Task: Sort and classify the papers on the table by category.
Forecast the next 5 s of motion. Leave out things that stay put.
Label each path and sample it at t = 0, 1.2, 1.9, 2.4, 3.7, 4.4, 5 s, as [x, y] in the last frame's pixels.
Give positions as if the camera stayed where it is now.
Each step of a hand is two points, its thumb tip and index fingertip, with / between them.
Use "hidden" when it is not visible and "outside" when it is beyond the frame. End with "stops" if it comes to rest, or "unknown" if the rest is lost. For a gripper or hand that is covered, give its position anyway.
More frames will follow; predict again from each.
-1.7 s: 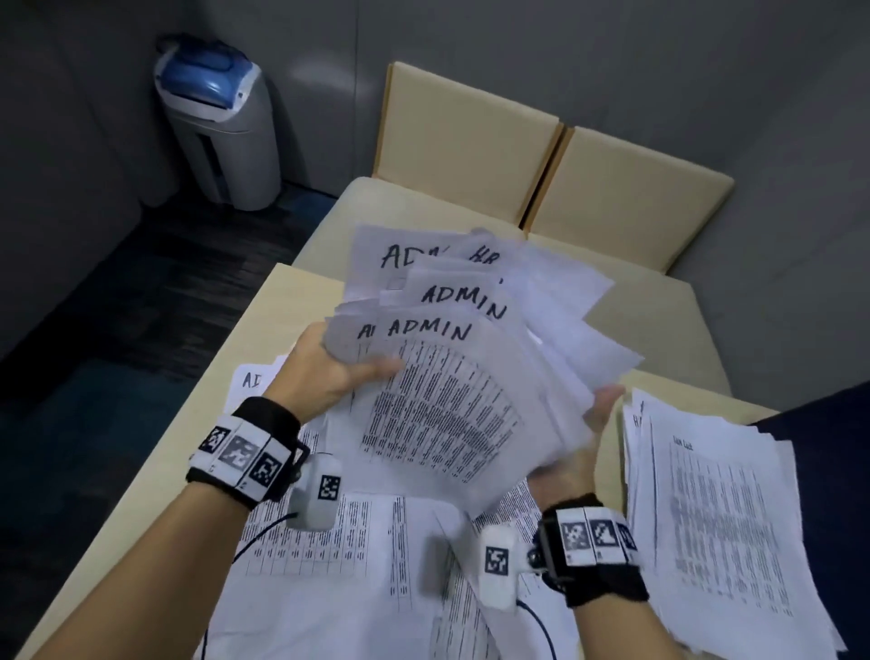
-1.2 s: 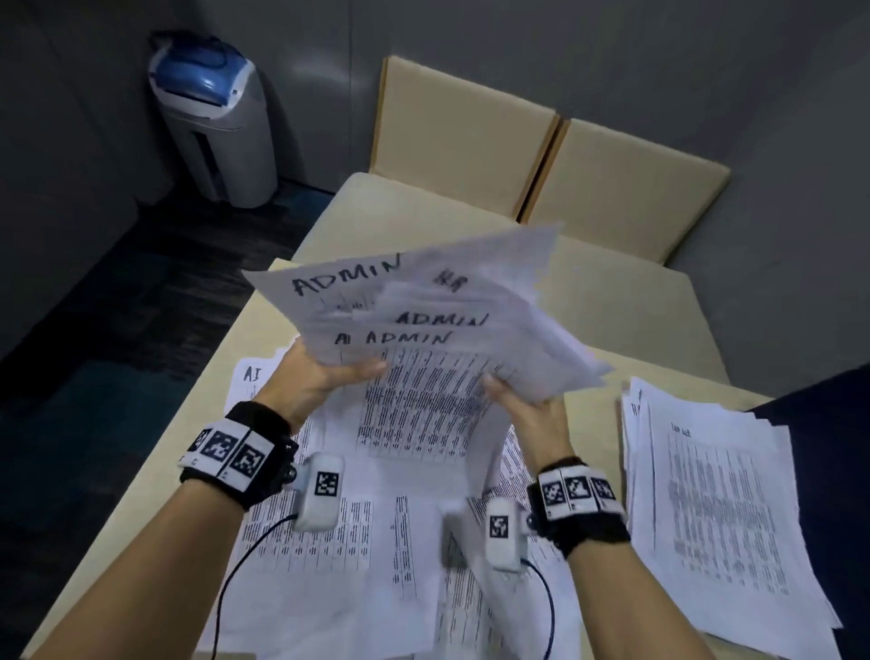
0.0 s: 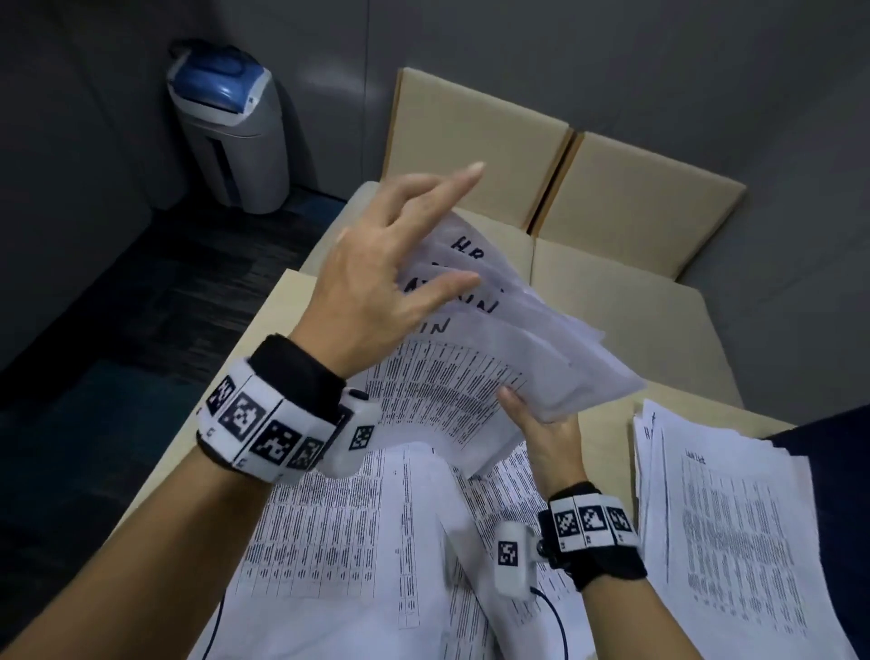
bundle of ADMIN and HR papers: [469, 347] [480, 299] [608, 407] [712, 516] [708, 523] stops
bundle of ADMIN papers: [319, 544] [319, 544] [319, 544] [319, 544] [334, 542] [339, 543] [391, 543]
printed sheet labeled ADMIN: [517, 517] [517, 517] [517, 517] [548, 542] [537, 489] [418, 474] [451, 505]
left hand: [478, 268]/[472, 179] [412, 331]/[376, 259] [565, 396]/[549, 378] [529, 496]/[503, 489] [290, 467]/[269, 437] [334, 440]/[323, 447] [385, 508]/[377, 460]
right hand: [502, 395]/[513, 368] [539, 344]/[545, 350] [667, 503]/[669, 494] [785, 582]/[795, 570] [580, 496]/[588, 497] [454, 499]/[493, 512] [488, 521]/[496, 520]

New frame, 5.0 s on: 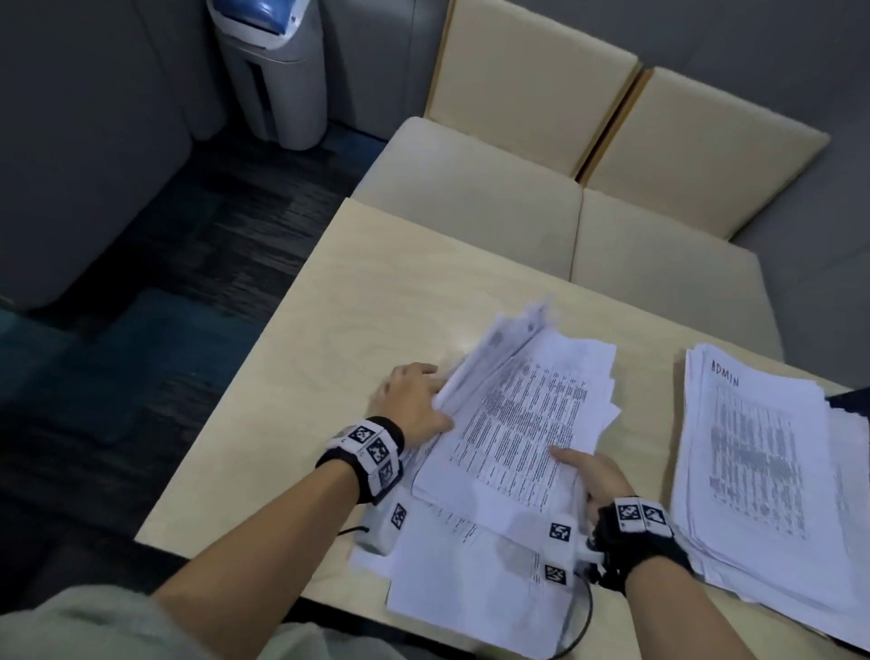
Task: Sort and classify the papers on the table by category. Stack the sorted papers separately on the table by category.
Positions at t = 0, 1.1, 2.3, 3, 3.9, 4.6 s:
bundle of ADMIN papers: [510, 435] [600, 318] [630, 305] [768, 413] hidden hidden
thick stack of printed papers: [802, 504] [802, 504] [802, 504] [802, 504] [760, 482] [717, 481]
thin batch of ADMIN sheets: hidden hidden hidden hidden [763, 485] [714, 482]
left hand: [453, 428]/[442, 386] [532, 314]/[509, 270] [592, 270]/[550, 203] [665, 380]/[648, 369] [722, 468]/[662, 433] [685, 456]/[634, 437]
right hand: [545, 450]/[550, 451] [601, 366]/[621, 345] [649, 365]/[674, 331] [786, 456]/[796, 440] [802, 487]/[840, 495] [781, 477]/[772, 487]

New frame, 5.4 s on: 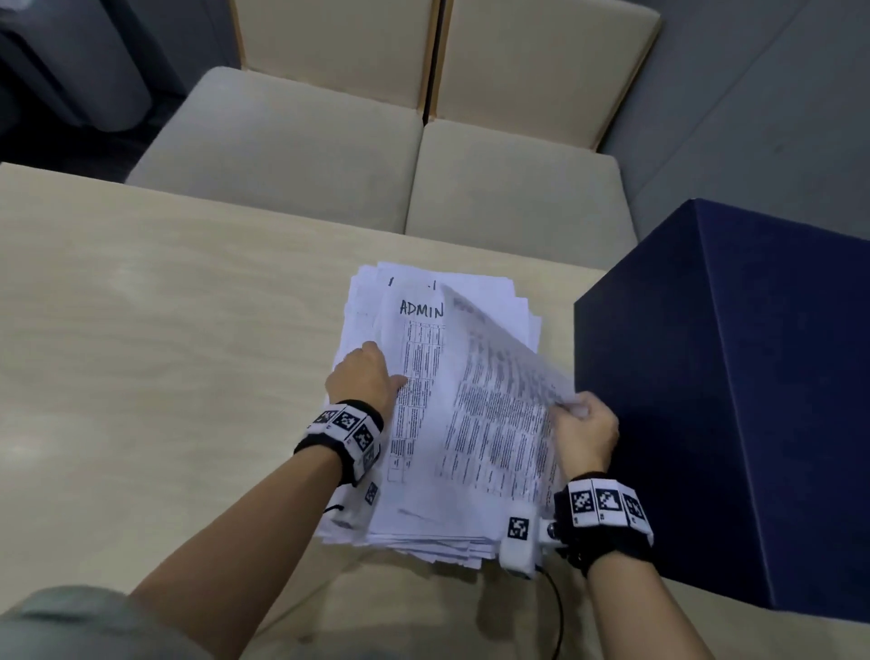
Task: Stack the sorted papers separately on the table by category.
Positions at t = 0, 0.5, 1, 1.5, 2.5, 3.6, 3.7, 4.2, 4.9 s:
thin batch of ADMIN sheets: [489, 415] [460, 424] [466, 413] [479, 421] [516, 207] [50, 304] [46, 309] [35, 237] [35, 239]
printed sheet labeled IT: hidden hidden hidden hidden hidden [440, 382] [440, 382] [440, 382] [416, 397]
left hand: [404, 371]/[372, 362] [381, 345]/[358, 360] [360, 372]/[396, 360] [369, 366]/[380, 355] [419, 240]/[412, 223] outside outside [33, 298]/[27, 262] [348, 368]/[349, 370]
right hand: [558, 413]/[557, 409] [523, 412]/[529, 409] [533, 397]/[530, 390] [537, 408]/[538, 396] [567, 270]/[579, 251] [271, 386]/[284, 377] [274, 393]/[283, 382] [291, 346]/[287, 344] [452, 397]/[518, 398]

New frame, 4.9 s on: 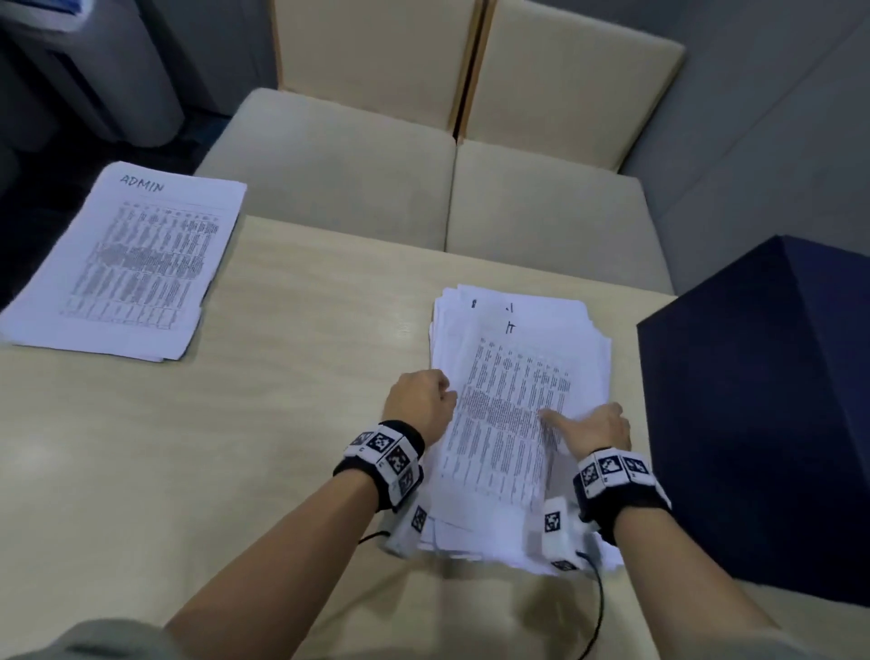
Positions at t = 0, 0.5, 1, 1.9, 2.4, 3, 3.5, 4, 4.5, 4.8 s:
printed sheet labeled IT: [503, 415] [554, 430] [563, 365] [52, 599] outside [126, 470] stops
sheet labeled ADMIN in red: hidden [498, 410] [498, 410] [498, 410] [498, 410] [498, 410] [502, 418] [430, 436] [486, 451] [465, 412]
thin batch of ADMIN sheets: hidden hidden hidden hidden hidden hidden hidden [549, 424] [563, 424] [582, 405]
left hand: [450, 388]/[445, 389] [469, 409]/[421, 385] [486, 370]/[452, 355] [187, 537]/[131, 498] [121, 463]/[61, 419] [454, 389]/[430, 395] [458, 373]/[443, 377] [364, 393]/[368, 386] [430, 394]/[419, 399] [396, 389]/[400, 375]
right hand: [541, 415]/[600, 415] [613, 429]/[629, 431] [607, 378]/[605, 357] [455, 430]/[480, 433] [469, 436]/[480, 433] [533, 404]/[573, 402] [542, 403]/[564, 404] [529, 398]/[528, 361] [567, 397]/[603, 398] [655, 363]/[645, 385]

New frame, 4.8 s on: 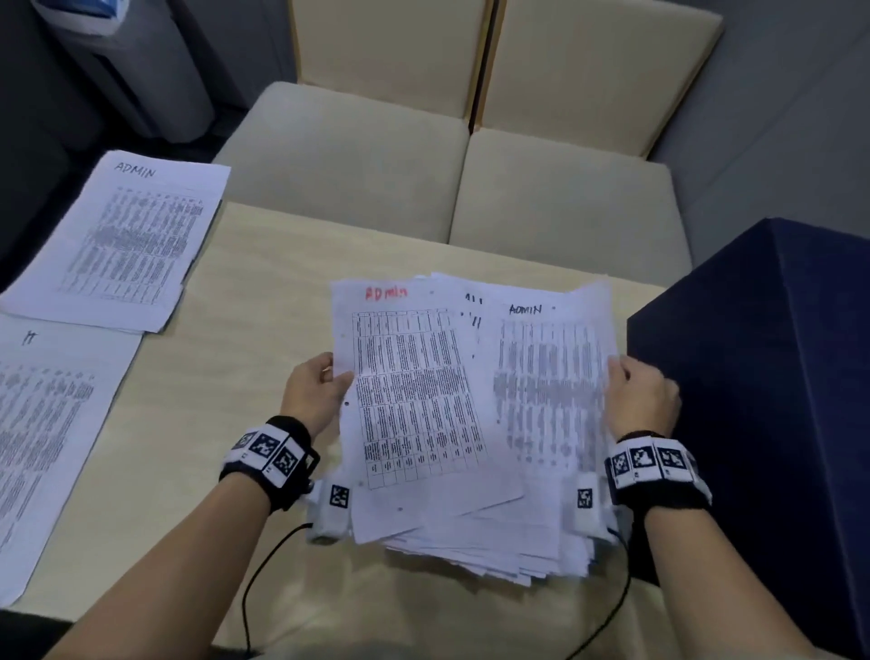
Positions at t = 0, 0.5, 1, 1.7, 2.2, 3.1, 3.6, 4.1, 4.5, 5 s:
sheet labeled ADMIN in red: [419, 401] [423, 350] hidden hidden hidden hidden hidden hidden hidden hidden
thin batch of ADMIN sheets: [546, 401] [514, 391] [508, 415] [513, 441] [516, 433] [481, 404] [465, 405] [460, 417] [486, 347] [563, 202]
sheet with large ADMIN heading: [484, 300] [484, 300] [484, 300] [484, 300] [484, 300] [484, 300] [490, 304] [491, 263] [461, 222] hidden
left hand: [347, 375]/[354, 361] [405, 356]/[417, 350] [406, 355]/[411, 353] [413, 390]/[406, 388] [412, 383]/[404, 376] [438, 281]/[435, 273] [456, 286]/[447, 279] [431, 198]/[429, 214] [420, 102]/[444, 105] [439, 228]/[459, 150]
right hand: [625, 360]/[614, 383] [597, 359]/[584, 376] [561, 424]/[563, 408] [581, 414]/[574, 386] [583, 417]/[590, 406] [538, 394]/[540, 372] [524, 397]/[521, 377] [522, 401]/[517, 391] [576, 289]/[564, 289] [639, 242]/[696, 215]

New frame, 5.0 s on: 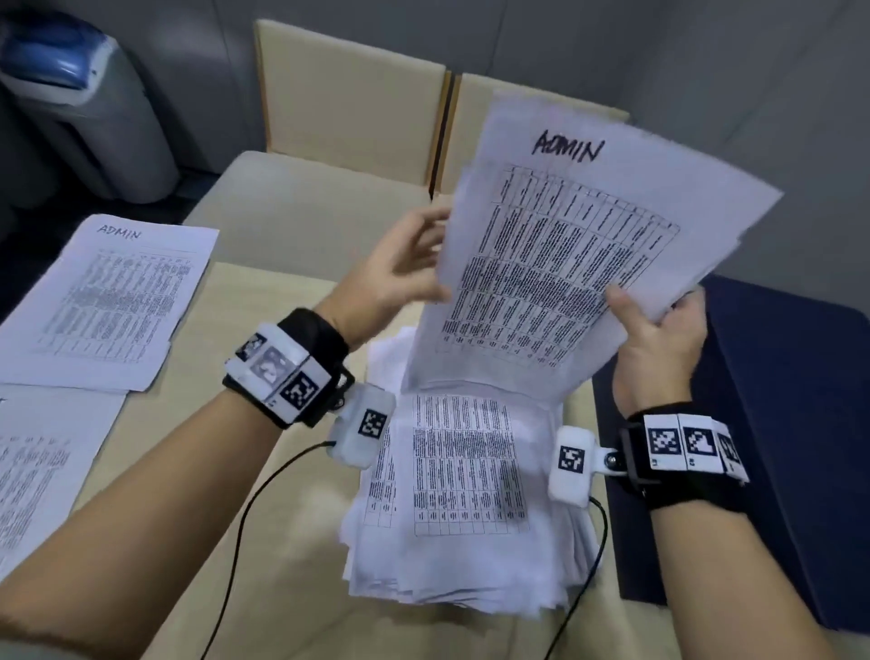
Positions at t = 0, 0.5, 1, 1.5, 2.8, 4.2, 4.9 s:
thin batch of ADMIN sheets: [557, 265] [498, 322] [118, 287] [128, 288] [112, 292] stops
printed sheet labeled TASKLIST: [469, 463] [469, 463] [469, 463] [469, 463] [517, 451] [475, 400] [277, 364]
left hand: [456, 285]/[464, 224] [409, 341]/[410, 352] [48, 340]/[47, 346] [37, 317]/[5, 306] [433, 440]/[390, 426] [401, 359]/[409, 394] [287, 428]/[275, 386]
right hand: [605, 292]/[644, 272] [514, 359]/[516, 375] [369, 416]/[384, 434] [423, 436]/[473, 465] [580, 458]/[575, 450] [533, 389]/[532, 409] [461, 416]/[468, 424]

